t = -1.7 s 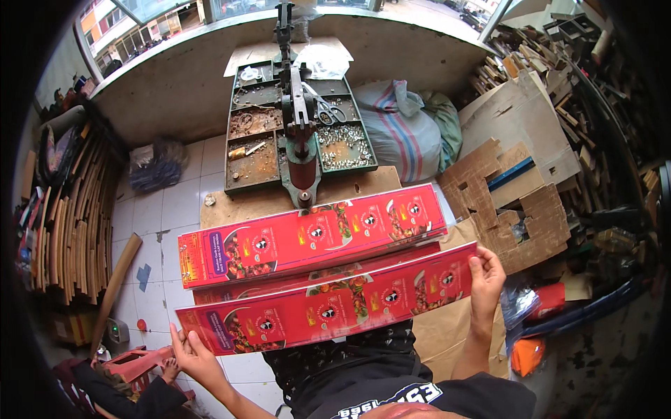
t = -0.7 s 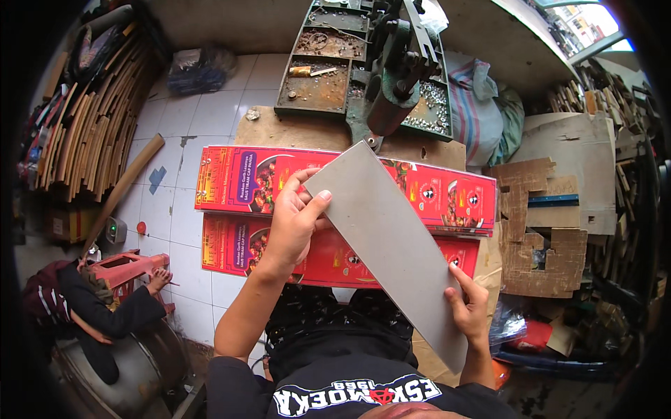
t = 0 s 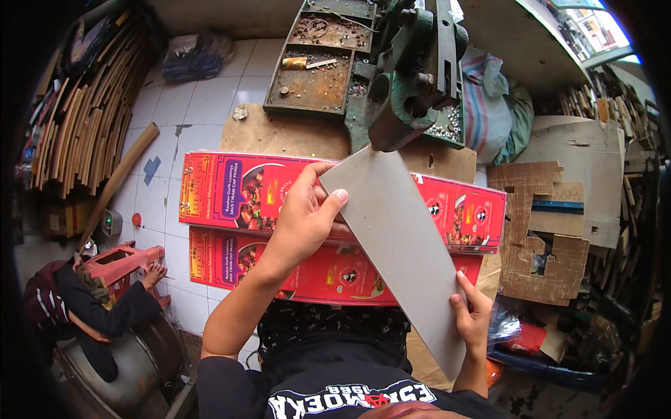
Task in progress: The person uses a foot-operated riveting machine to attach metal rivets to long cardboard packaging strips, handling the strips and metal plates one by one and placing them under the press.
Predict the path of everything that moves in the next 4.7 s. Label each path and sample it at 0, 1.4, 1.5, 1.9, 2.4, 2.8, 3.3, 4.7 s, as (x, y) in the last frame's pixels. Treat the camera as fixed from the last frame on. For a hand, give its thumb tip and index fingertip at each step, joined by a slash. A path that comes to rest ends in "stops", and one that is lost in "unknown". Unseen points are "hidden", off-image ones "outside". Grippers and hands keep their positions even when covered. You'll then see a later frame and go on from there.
red printed strip with grey back: (406, 246) (374, 287) (371, 289) (373, 290) (380, 286) (407, 254) (417, 246) (417, 251)
left hand: (345, 191)/(341, 168) (305, 259)/(299, 233) (304, 263)/(298, 236) (303, 266)/(297, 239) (309, 260)/(305, 231) (354, 198)/(350, 175) (370, 176)/(359, 151) (365, 188)/(355, 154)
right hand: (454, 297)/(459, 274) (431, 113)/(430, 108) (424, 108)/(422, 105) (413, 121)/(414, 116) (384, 140)/(380, 131) (429, 243)/(432, 203) (433, 224)/(444, 186) (436, 235)/(438, 200)

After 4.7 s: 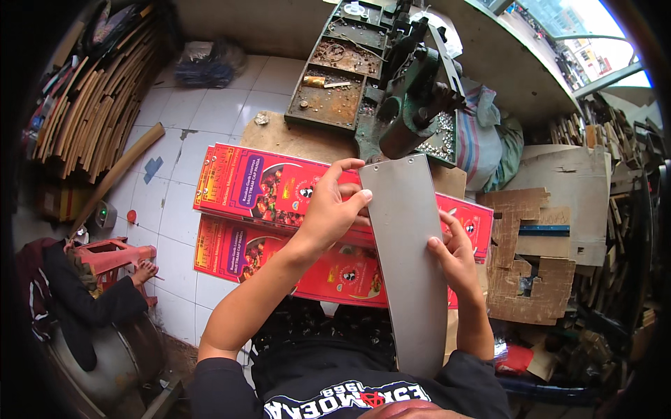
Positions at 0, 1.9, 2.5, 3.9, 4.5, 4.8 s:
red printed strip with grey back: (411, 260) (356, 204) stops
red printed strip with grey back: (333, 272) (331, 268) (343, 299) (349, 290) (353, 293) (332, 294)
left hand: (370, 194)/(363, 165) (203, 248)/(196, 237) (176, 259)/(182, 249) (204, 249)/(205, 234) (209, 255)/(208, 235) (219, 264)/(214, 241)
right hand: (430, 240)/(432, 212) (455, 282)/(472, 271) (482, 294)/(491, 283) (384, 158)/(385, 149) (388, 163)/(390, 154) (391, 300)/(370, 290)

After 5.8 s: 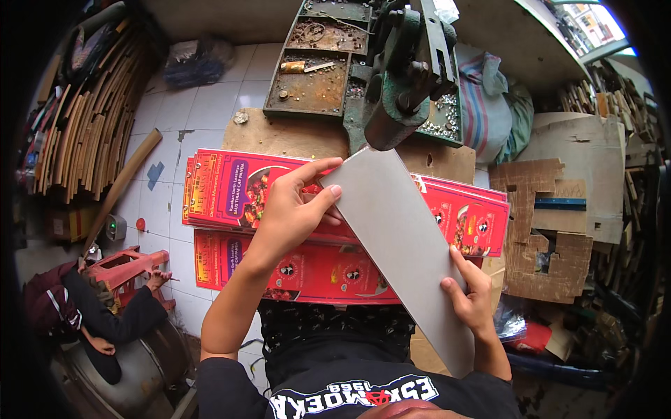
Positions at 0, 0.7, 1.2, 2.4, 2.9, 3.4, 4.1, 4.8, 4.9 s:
red printed strip with grey back: (410, 246) (408, 244) (410, 245) (367, 288) (368, 289) (370, 289) (411, 261) (421, 242) (421, 242)
left hand: (339, 190)/(340, 163) (341, 186)/(340, 160) (339, 185)/(338, 160) (287, 257)/(286, 229) (287, 261)/(287, 232) (290, 264)/(290, 234) (360, 191)/(358, 168) (367, 172)/(362, 147) (367, 171)/(363, 147)
right hand: (445, 281)/(454, 247) (444, 278)/(454, 245) (444, 280)/(455, 246) (439, 101)/(441, 100) (383, 133)/(379, 123) (374, 137)/(376, 127) (428, 283)/(445, 239) (437, 257)/(451, 218) (437, 256)/(451, 217)

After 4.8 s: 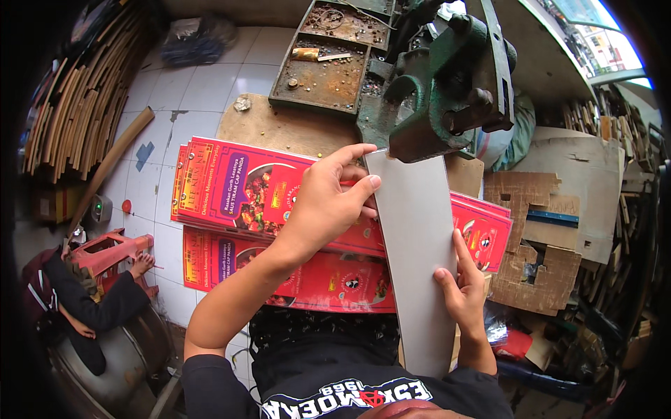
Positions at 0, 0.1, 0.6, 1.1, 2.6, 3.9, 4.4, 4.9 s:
red printed strip with grey back: (421, 251) (421, 251) (422, 252) (420, 255) (418, 284) (355, 198) stops
red printed strip with grey back: (335, 281) (335, 281) (335, 281) (335, 281) (335, 281) (335, 257) (334, 263) (334, 263)
left hand: (379, 179)/(373, 150) (379, 178)/(375, 150) (378, 178)/(374, 147) (377, 172)/(371, 145) (363, 222)/(363, 189) (200, 257)/(183, 242) (197, 258)/(182, 245) (195, 261)/(183, 250)
right hand: (438, 269)/(455, 230) (438, 268)/(455, 229) (437, 269)/(455, 229) (435, 264)/(452, 225) (435, 299)/(452, 253) (460, 145)/(462, 134) (438, 106)/(438, 105) (395, 151)/(395, 137)

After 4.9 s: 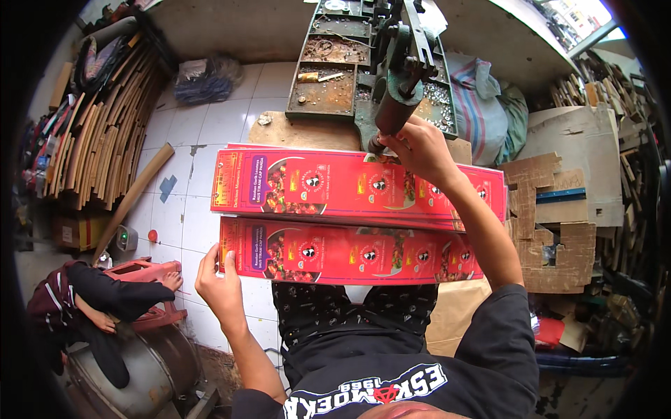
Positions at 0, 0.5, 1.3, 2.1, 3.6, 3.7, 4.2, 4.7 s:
red printed strip with grey back: (353, 253) (358, 254) (354, 265) (399, 255) (412, 238) (406, 235) (401, 263) (402, 266)
left hand: (228, 255)/(216, 246) (230, 255)/(215, 243) (216, 254)/(198, 244) (348, 196)/(333, 166) (360, 185)/(350, 157) (357, 190)/(349, 161) (346, 235)/(336, 201) (348, 241)/(338, 207)
right hand: (386, 139)/(384, 128) (469, 259)/(485, 247) (489, 261)/(498, 256) (444, 302)/(453, 273) (461, 274)/(462, 257) (470, 242)/(468, 229) (430, 122)/(431, 120) (430, 119)/(430, 118)

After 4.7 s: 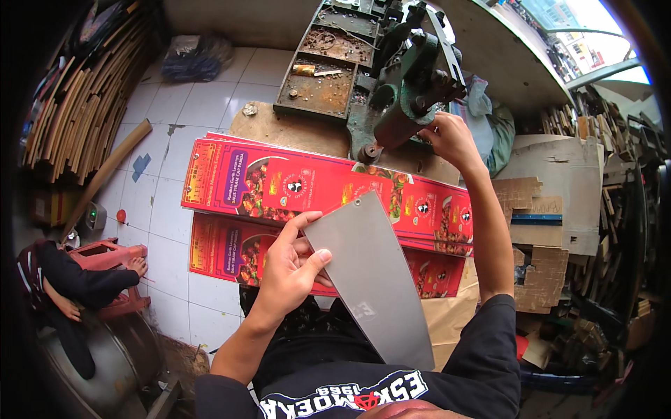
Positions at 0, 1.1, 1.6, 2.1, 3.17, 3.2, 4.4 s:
red printed strip with grey back: (379, 281) (377, 274) (402, 255) (406, 238) stops
left hand: (329, 254)/(320, 216) (330, 246)/(321, 208) (364, 204)/(356, 170) (372, 179)/(360, 148) stops
right hand: (425, 132)/(425, 130) (379, 148)/(378, 140) (416, 254)/(430, 213) (419, 231)/(436, 196) (418, 232)/(432, 199) stops

